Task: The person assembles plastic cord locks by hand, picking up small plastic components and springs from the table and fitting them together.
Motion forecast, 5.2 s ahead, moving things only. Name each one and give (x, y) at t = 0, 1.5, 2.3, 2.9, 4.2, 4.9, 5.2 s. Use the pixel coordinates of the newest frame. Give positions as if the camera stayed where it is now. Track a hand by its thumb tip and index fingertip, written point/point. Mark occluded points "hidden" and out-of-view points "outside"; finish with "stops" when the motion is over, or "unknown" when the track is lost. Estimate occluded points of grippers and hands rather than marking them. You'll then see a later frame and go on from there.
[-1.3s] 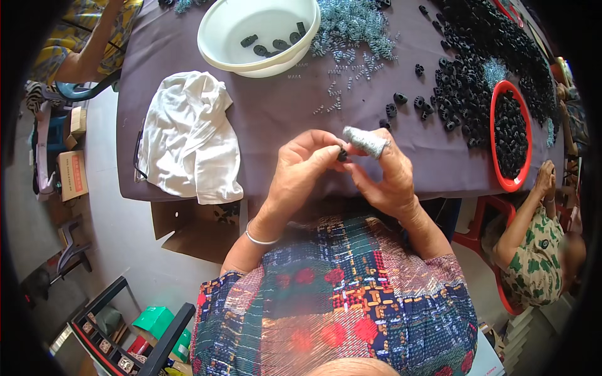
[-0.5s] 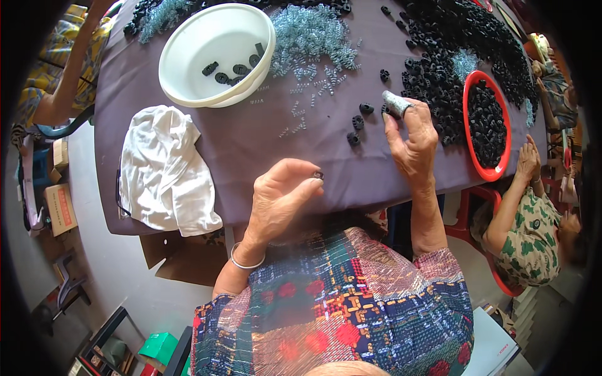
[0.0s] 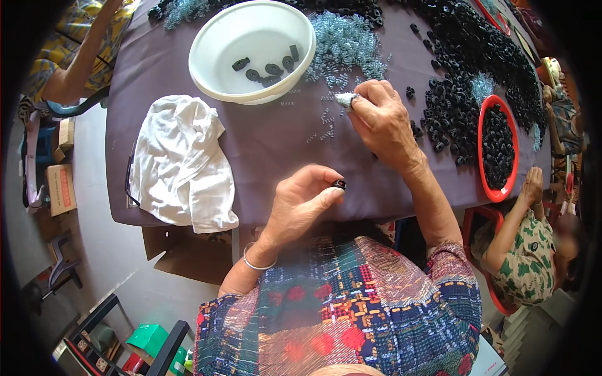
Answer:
small metal spring: hidden (349, 178) (346, 180) (339, 186) (342, 181) stops
black cord lock plunger: hidden hidden hidden hidden (359, 168) (360, 170) (360, 184)
right hand: (354, 110)/(354, 107) (362, 179)/(359, 169) (383, 176)/(384, 158) (428, 128)/(436, 126) (370, 173)/(374, 159) (364, 172)/(370, 165) (363, 189)/(363, 176)

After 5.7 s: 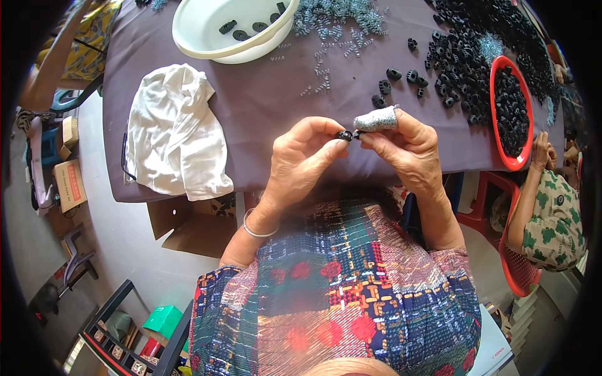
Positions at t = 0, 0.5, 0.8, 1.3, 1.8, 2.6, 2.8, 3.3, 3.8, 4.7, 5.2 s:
black cord lock body: (344, 135) (343, 136) (345, 138) (347, 138) (346, 139) (342, 123) (340, 123) (340, 128) (347, 130) (338, 131) (240, 37)
left hand: (342, 144)/(339, 129) (342, 145)/(339, 129) (343, 146)/(341, 132) (344, 146)/(341, 136) (344, 145)/(342, 138) (334, 128)/(332, 123) (332, 125)/(332, 122) (331, 126)/(333, 127) (340, 126)/(341, 128) (333, 133)/(331, 129) (233, 48)/(225, 42)
right hand: (365, 138)/(360, 120) (362, 138)/(355, 121) (361, 137)/(359, 123) (360, 138)/(358, 126) (360, 141)/(360, 130) (346, 142)/(352, 106) (342, 138)/(348, 107) (339, 140)/(347, 114) (348, 137)/(355, 121) (365, 102)/(377, 72) (389, 127)/(389, 119)

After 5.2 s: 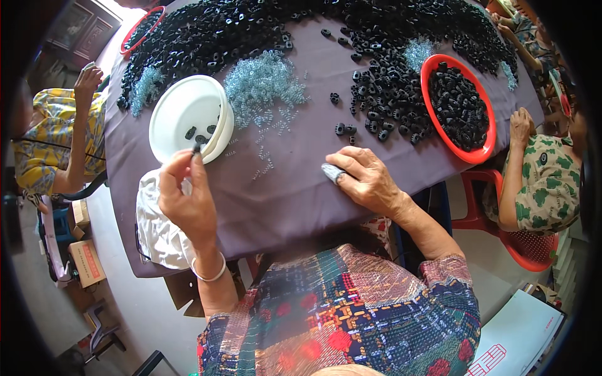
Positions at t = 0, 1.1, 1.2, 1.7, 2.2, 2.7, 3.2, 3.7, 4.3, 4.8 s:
black cord lock body: hidden hidden hidden (333, 158) (317, 175) (288, 187) (296, 192) (303, 175) (308, 181) (306, 190)
small metal spring: hidden hidden hidden hidden hidden hidden hidden (310, 164) (310, 179) (306, 189)
left hand: (195, 158)/(188, 155) (292, 184)/(289, 178) (306, 184)/(304, 177) (305, 185)/(302, 178) (317, 182)/(311, 171) (281, 188)/(283, 184) (295, 197)/(294, 188) (303, 182)/(300, 174) (307, 186)/(304, 175) (301, 195)/(302, 184)
right hand: (338, 178)/(334, 172) (350, 134)/(347, 120) (339, 145)/(332, 133) (341, 160)/(328, 145) (329, 180)/(320, 168) (316, 146)/(319, 141) (300, 131)/(303, 126) (325, 166)/(317, 158) (327, 181)/(323, 174) (327, 195)/(318, 181)

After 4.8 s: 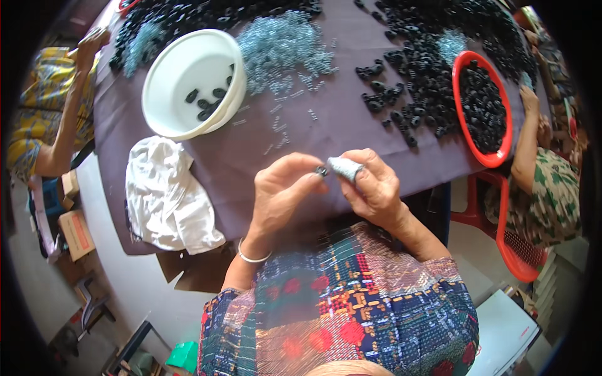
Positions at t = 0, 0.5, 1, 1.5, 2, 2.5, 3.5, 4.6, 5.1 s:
black cord lock body: (322, 171) (329, 173) (327, 168) (328, 163) (331, 164) (330, 164) (329, 159) stops
left hand: (316, 177)/(318, 164) (324, 180)/(326, 168) (323, 174)/(324, 165) (326, 171)/(327, 159) (328, 172)/(329, 158) (327, 171)/(327, 160) (326, 165)/(324, 158) (314, 153)/(320, 149) (321, 158)/(321, 157)
right hand: (344, 178)/(338, 164) (389, 128)/(389, 121) (363, 130)/(355, 115) (337, 161)/(334, 148) (342, 162)/(334, 150) (341, 162)/(335, 150) (339, 157)/(335, 150) (323, 165)/(333, 148) (323, 164)/(336, 159)

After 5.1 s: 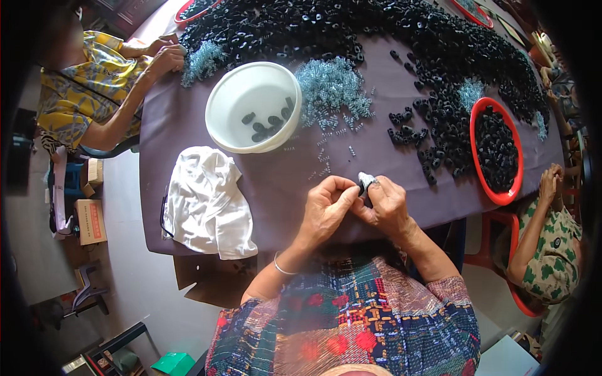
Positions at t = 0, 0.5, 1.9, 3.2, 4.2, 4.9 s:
tangled metal springs: hidden hidden (369, 138) (362, 162) (352, 177) (345, 174)
left hand: (354, 188)/(354, 188) (272, 135)/(264, 129) (348, 196)/(347, 192) (346, 185)/(343, 169) (348, 177)/(341, 180) (337, 175)/(330, 178)
right hand: (355, 194)/(367, 191) (373, 184)/(376, 172) (368, 197)/(365, 176) (373, 168)/(378, 160) (358, 180)/(364, 171) (362, 178)/(365, 171)

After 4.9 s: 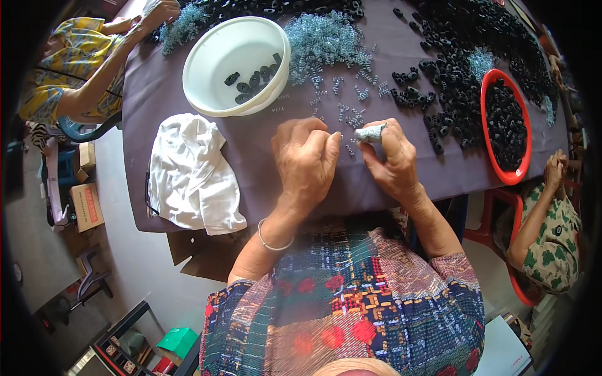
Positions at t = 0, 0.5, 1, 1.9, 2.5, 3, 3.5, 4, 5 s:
black cord lock body: (438, 149) (438, 149) (438, 149) (438, 149) (417, 153) (392, 156) (338, 159) (335, 155) (342, 161)
small metal spring: hidden hidden hidden hidden hidden (368, 132) (368, 132) (368, 131) (346, 159)
left hand: (334, 139)/(326, 142) (335, 141)/(330, 132) (335, 142)/(330, 134) (329, 136)/(328, 128) (327, 141)/(329, 134) (358, 163)/(352, 146) (338, 163)/(336, 153) (336, 161)/(334, 150) (340, 166)/(340, 156)
right hand: (362, 143)/(365, 135) (365, 123)/(370, 112) (353, 125)/(351, 111) (372, 117)/(377, 109) (434, 153)/(441, 142) (386, 163)/(402, 142) (371, 166)/(379, 151) (376, 136)/(380, 130) (359, 166)/(356, 154)

